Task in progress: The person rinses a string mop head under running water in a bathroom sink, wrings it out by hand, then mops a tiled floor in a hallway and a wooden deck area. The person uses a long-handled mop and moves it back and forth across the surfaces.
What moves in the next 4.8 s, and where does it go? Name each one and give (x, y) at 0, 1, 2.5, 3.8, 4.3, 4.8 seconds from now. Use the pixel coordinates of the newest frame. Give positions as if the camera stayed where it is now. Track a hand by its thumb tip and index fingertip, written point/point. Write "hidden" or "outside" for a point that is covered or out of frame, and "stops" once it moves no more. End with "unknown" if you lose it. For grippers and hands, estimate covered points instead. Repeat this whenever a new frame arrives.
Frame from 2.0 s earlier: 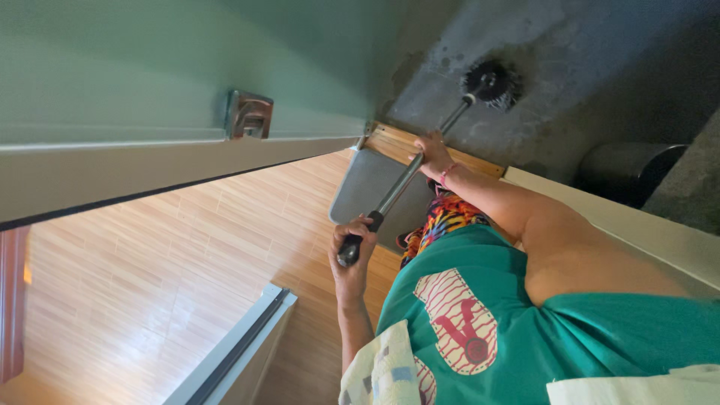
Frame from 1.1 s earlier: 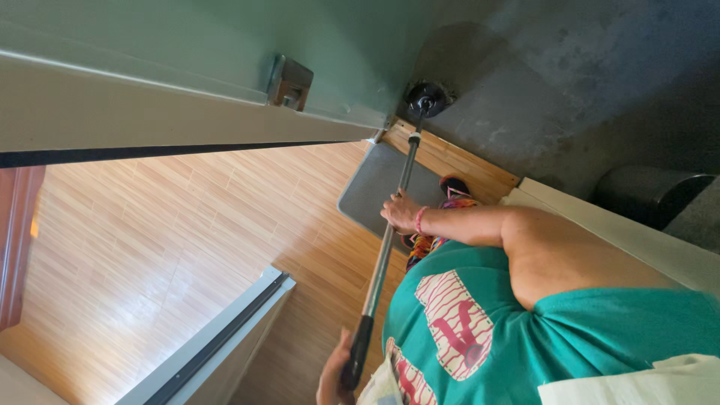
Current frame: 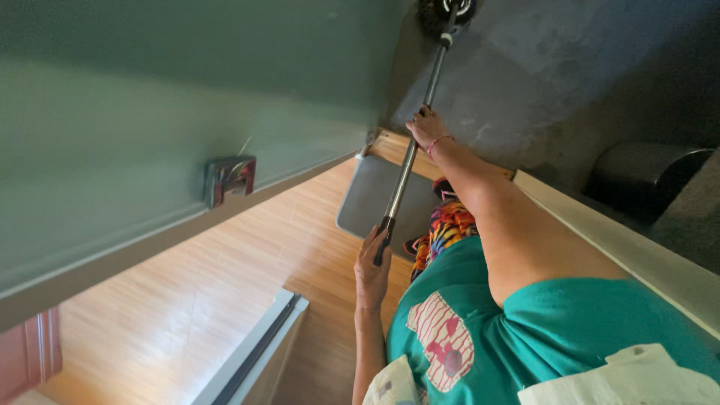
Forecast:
long-handled string mop: (425, 109) (448, 212) (455, 230) (276, 392) (291, 342) (301, 316)
left hand: (387, 248)/(383, 231) (348, 326)/(338, 305) (365, 301)/(354, 292) outside outside/(352, 404) (379, 360)/(366, 356)
right hand: (414, 132)/(411, 127) (423, 226)/(425, 220) (445, 224)/(448, 219) (314, 337)/(301, 339) (333, 312)/(329, 310) (339, 295)/(345, 303)

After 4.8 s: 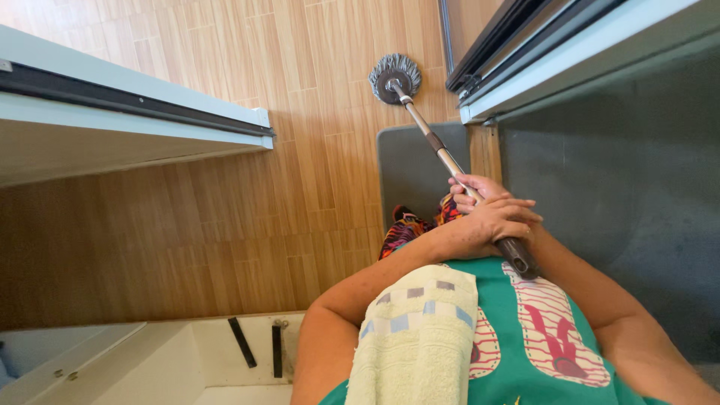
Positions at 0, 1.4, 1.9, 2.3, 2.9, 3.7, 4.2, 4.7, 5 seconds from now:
long-handled string mop: (439, 147) outside outside outside outside outside outside outside outside
left hand: (508, 251)/(533, 237) (458, 29)/(462, 1) (388, 12)/outside outside outside outside outside outside outside
right hand: (457, 174)/(455, 184) outside outside outside outside outside outside outside outside

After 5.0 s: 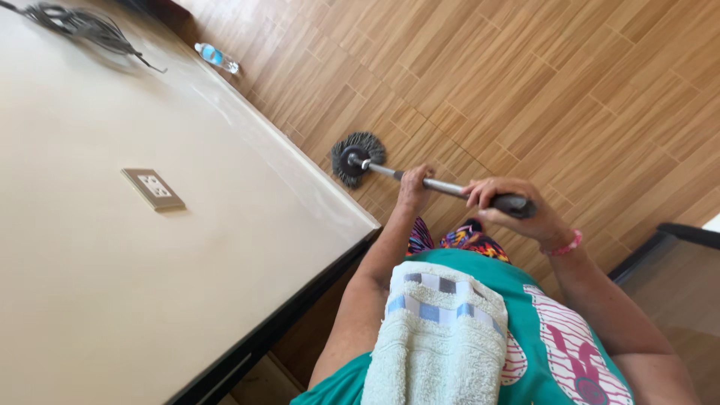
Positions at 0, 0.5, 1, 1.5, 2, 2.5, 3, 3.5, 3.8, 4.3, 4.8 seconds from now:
long-handled string mop: (411, 179) (414, 124) (405, 32) outside outside outside outside outside outside outside outside
left hand: (437, 177)/(436, 169) (443, 133)/(451, 123) (451, 66)/(454, 60) (440, 16)/outside outside outside outside outside outside outside outside
right hand: (482, 217)/(485, 211) (494, 154)/(495, 146) (443, 65)/(442, 54) outside outside outside outside outside outside outside outside

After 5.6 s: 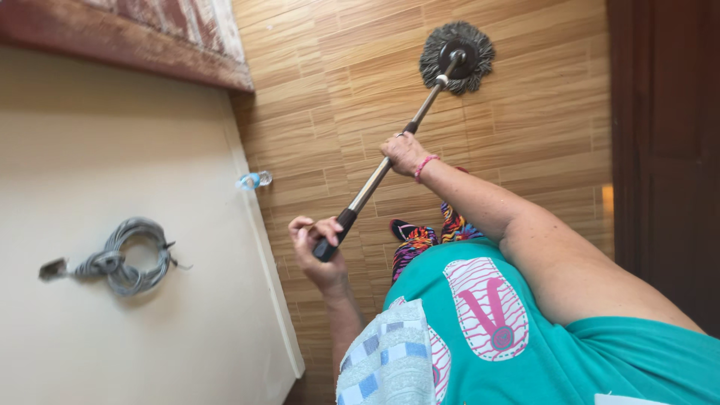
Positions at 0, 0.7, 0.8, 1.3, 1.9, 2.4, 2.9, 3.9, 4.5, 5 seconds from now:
long-handled string mop: (408, 132) (467, 130) (441, 141) (319, 213) (350, 170) (505, 51) outside outside outside outside
left hand: (303, 231)/(309, 221) (360, 200)/(377, 194) (330, 224)/(348, 217) (269, 352)/(258, 352) (269, 291)/(260, 283) (429, 112)/(438, 105) (408, 45)/(428, 40) outside outside outside
right hand: (390, 159)/(391, 157) (441, 155)/(438, 147) (417, 166)/(413, 158) (325, 236)/(320, 235) (346, 197)/(342, 194) (468, 79)/(477, 75) (466, 35)/(473, 33) (337, 15)/(331, 8) outside outside

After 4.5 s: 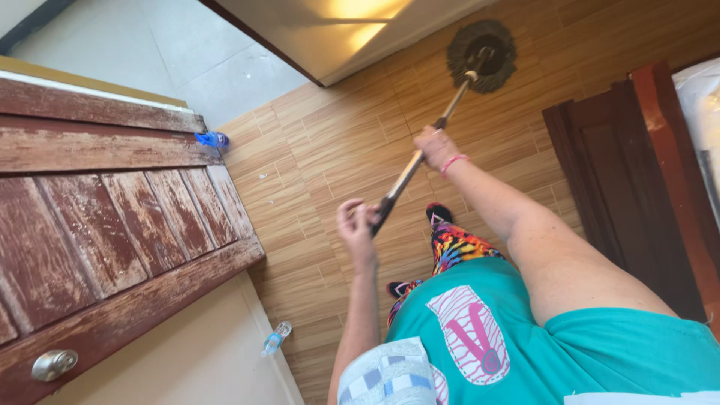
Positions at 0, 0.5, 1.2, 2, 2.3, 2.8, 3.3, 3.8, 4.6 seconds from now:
long-handled string mop: (436, 128) (459, 110) (316, 241) (321, 380) (297, 356) (241, 229) (273, 289) (291, 360) (393, 240)
left hand: (367, 205)/(363, 200) (418, 206)/(420, 185) (309, 374)/(309, 348) outside outside (253, 325)/(242, 321) outside/(272, 403) outside (327, 338)/(319, 339)
right hand: (417, 154)/(422, 150) (444, 139)/(450, 129) (333, 262)/(331, 251) outside (316, 381)/(316, 380) (271, 244)/(270, 245) (299, 305)/(299, 305) (306, 391)/(303, 390) (385, 252)/(387, 250)

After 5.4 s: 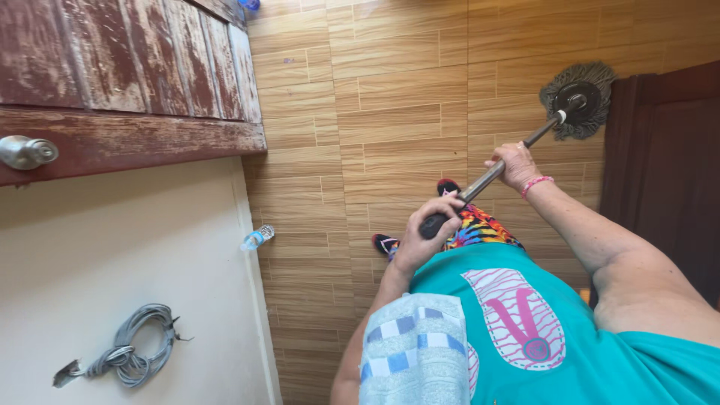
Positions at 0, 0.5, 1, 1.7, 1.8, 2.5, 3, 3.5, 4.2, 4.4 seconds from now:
long-handled string mop: (515, 151) (328, 241) (268, 286) (480, 253) (517, 261) (389, 325) (298, 377) (298, 321) (298, 186) (287, 156)
left hand: (458, 223)/(455, 220) (256, 380)/(262, 374) outside (398, 331)/(383, 318) (442, 325)/(430, 308) outside outside outside (273, 325)/(281, 302) (268, 286)/(268, 271)
right hand: (484, 164)/(492, 163) (339, 252)/(327, 247) (285, 297)/(281, 298) (448, 243)/(449, 242) (483, 244)/(483, 243) (381, 311)/(378, 309) (310, 378)/(307, 380) (306, 331)/(304, 331) (313, 206)/(307, 203) (298, 180)/(295, 178)

